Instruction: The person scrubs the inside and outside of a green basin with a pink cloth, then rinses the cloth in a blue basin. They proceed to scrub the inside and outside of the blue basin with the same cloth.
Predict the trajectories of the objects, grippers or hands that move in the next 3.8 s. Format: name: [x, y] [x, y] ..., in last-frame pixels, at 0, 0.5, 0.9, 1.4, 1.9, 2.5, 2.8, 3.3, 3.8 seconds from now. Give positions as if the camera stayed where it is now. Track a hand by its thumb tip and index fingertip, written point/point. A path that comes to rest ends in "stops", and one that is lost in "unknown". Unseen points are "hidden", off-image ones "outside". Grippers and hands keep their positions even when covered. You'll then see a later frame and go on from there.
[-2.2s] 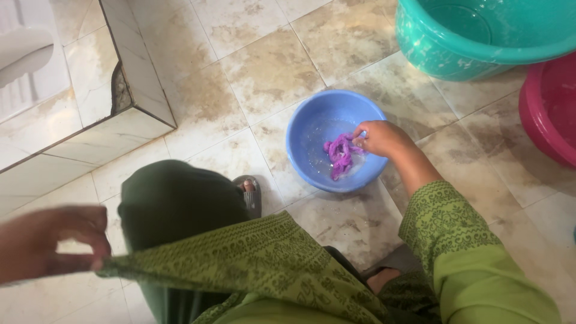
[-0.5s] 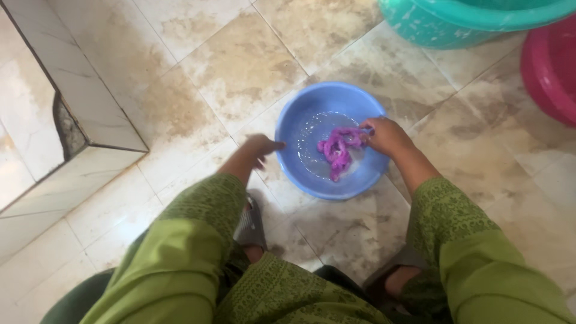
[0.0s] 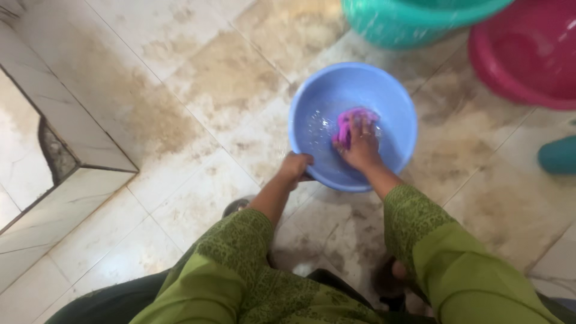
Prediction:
blue plastic basin: [353, 127] [407, 112] [455, 129] [359, 86] [319, 122] [333, 95] [324, 118] [342, 99] [375, 111]
pink cloth: [354, 125] [425, 82] [379, 57] [339, 134] [364, 148] [345, 126] [372, 137] [360, 127] [348, 126]
left hand: [312, 159]/[312, 158] [338, 129]/[339, 114] [357, 136]/[353, 116] [308, 115]/[310, 109] [273, 127]/[284, 109] [303, 108]/[275, 77] [275, 109]/[264, 79] [305, 106]/[281, 74] [328, 111]/[299, 60]
right hand: [333, 141]/[349, 111] [404, 112]/[404, 76] [394, 91]/[374, 77] [356, 160]/[331, 134] [378, 149]/[350, 144] [354, 141]/[342, 119] [390, 149]/[364, 138] [376, 140]/[354, 122] [360, 143]/[347, 123]

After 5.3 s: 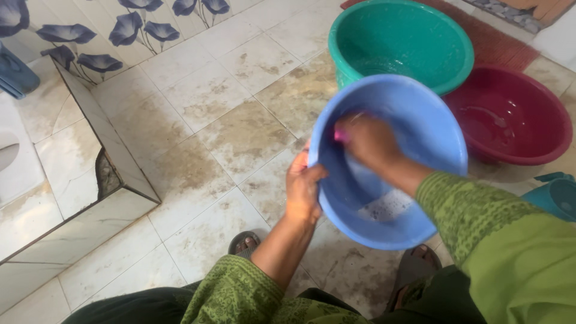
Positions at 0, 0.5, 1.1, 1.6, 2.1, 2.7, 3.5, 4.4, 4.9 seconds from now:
blue plastic basin: [388, 162] [393, 167] [393, 173] [397, 177] [396, 184] [388, 178] [385, 169] [387, 164] [354, 151]
pink cloth: [340, 134] [355, 126] [359, 132] [360, 136] [351, 166] [349, 166] [362, 130] [344, 184] [327, 192]
left hand: [326, 172]/[323, 152] [333, 177]/[334, 161] [337, 177]/[338, 165] [336, 177]/[336, 168] [333, 174]/[333, 166] [331, 170]/[332, 161] [320, 161]/[321, 151] [326, 164]/[325, 153] [299, 153]/[297, 154]
right hand: [340, 137]/[339, 132] [359, 129]/[357, 128] [358, 135]/[354, 130] [366, 144]/[360, 140] [344, 165]/[346, 161] [349, 169]/[345, 165] [365, 155]/[356, 130] [346, 172]/[335, 164] [318, 210]/[311, 183]

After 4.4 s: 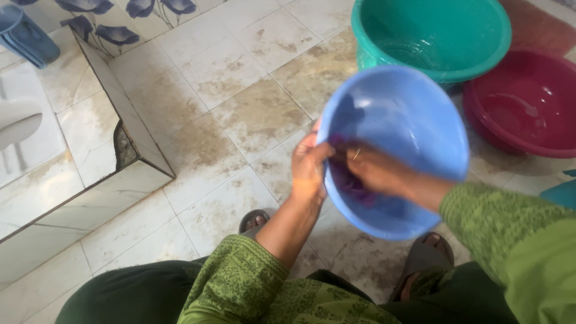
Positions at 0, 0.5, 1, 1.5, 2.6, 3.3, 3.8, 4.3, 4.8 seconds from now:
blue plastic basin: [392, 151] [359, 138] [354, 160] [355, 141] [326, 149] [343, 124] [366, 141] [395, 160] [382, 158]
pink cloth: [347, 171] [330, 179] [328, 186] [335, 196] [357, 175] [332, 168] [361, 162] [359, 156] [346, 131]
left hand: [331, 150]/[330, 138] [304, 138]/[301, 139] [307, 151]/[297, 128] [302, 161]/[288, 145] [269, 149]/[269, 128] [295, 145]/[279, 130] [305, 148]/[299, 140] [327, 158]/[325, 150] [329, 157]/[328, 151]
right hand: [350, 159]/[339, 151] [321, 196]/[314, 169] [328, 193]/[316, 177] [337, 197]/[318, 178] [370, 196]/[349, 189] [338, 186]/[322, 168] [365, 171]/[360, 167] [351, 151]/[348, 141] [340, 133]/[347, 107]

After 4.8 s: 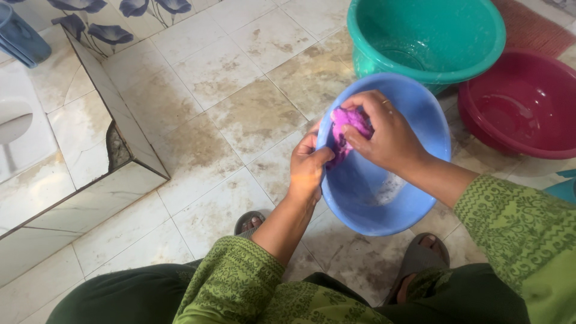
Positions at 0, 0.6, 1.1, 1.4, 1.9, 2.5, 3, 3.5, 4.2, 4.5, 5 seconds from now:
blue plastic basin: [384, 155] [384, 165] [378, 174] [374, 156] [357, 137] [350, 150] [348, 154] [326, 187] [334, 188] [330, 191] [328, 188]
pink cloth: [348, 127] [356, 133] [366, 126] [365, 146] [365, 153] [334, 100] [354, 102] [325, 152] [342, 166] [348, 172] [330, 214]
left hand: [331, 154]/[329, 148] [341, 164]/[343, 156] [342, 166]/[340, 162] [324, 151]/[321, 148] [303, 140]/[299, 136] [313, 146]/[310, 148] [318, 157]/[313, 155] [312, 178]/[310, 173] [309, 181]/[310, 173] [305, 180]/[302, 174] [300, 174]/[292, 172]
right hand: [343, 130]/[350, 103] [347, 125]/[355, 120] [354, 106]/[366, 106] [365, 123]/[370, 121] [363, 193]/[348, 145] [328, 110]/[326, 78] [354, 83]/[359, 69] [319, 158]/[321, 138] [322, 170]/[314, 152] [353, 165]/[361, 150] [324, 224]/[326, 199]

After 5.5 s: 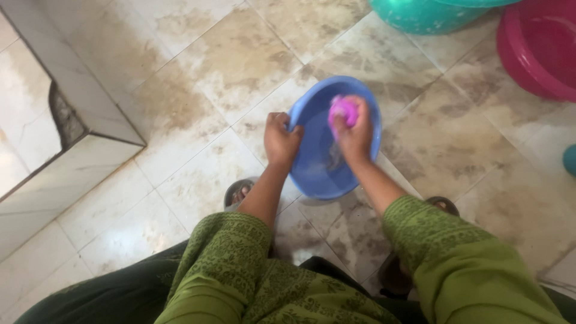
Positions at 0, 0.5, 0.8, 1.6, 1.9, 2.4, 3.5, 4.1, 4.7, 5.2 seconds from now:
blue plastic basin: [332, 139] [337, 144] [337, 142] [329, 159] [335, 161] [338, 173] [333, 167] [333, 170] [330, 171] [335, 171]
pink cloth: [343, 112] [324, 110] [340, 104] [351, 102] [305, 125] [353, 117] [374, 132] [370, 130] [357, 120] [377, 132]
left hand: [299, 129]/[290, 125] [306, 131]/[302, 117] [302, 131]/[298, 115] [300, 148]/[298, 133] [305, 145]/[303, 136] [307, 155]/[307, 143] [301, 147]/[298, 138] [301, 152]/[298, 142] [304, 151]/[300, 142] [306, 145]/[300, 136]
right hand: [335, 115]/[346, 102] [319, 114]/[324, 92] [340, 94]/[357, 80] [351, 99]/[353, 90] [306, 133]/[300, 127] [350, 113]/[353, 106] [378, 107]/[372, 113] [371, 108]/[366, 112] [358, 105]/[357, 106] [382, 110]/[385, 112]

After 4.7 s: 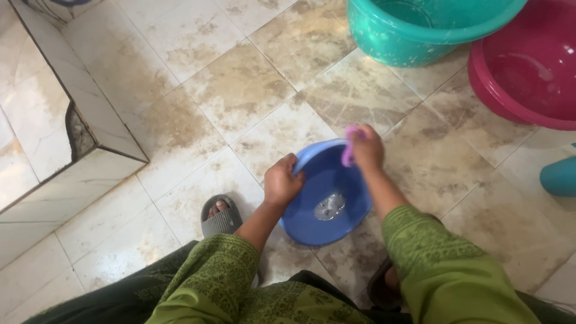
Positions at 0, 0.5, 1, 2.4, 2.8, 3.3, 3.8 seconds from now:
pink cloth: [351, 143] [371, 155] [349, 138] [363, 148] [344, 144] [323, 142] [317, 139]
right hand: [351, 130]/[351, 131] [374, 135]/[378, 137] [350, 127]/[352, 123] [364, 133]/[363, 134] [343, 136]/[342, 139] [318, 141]/[318, 137] [313, 139]/[314, 132]

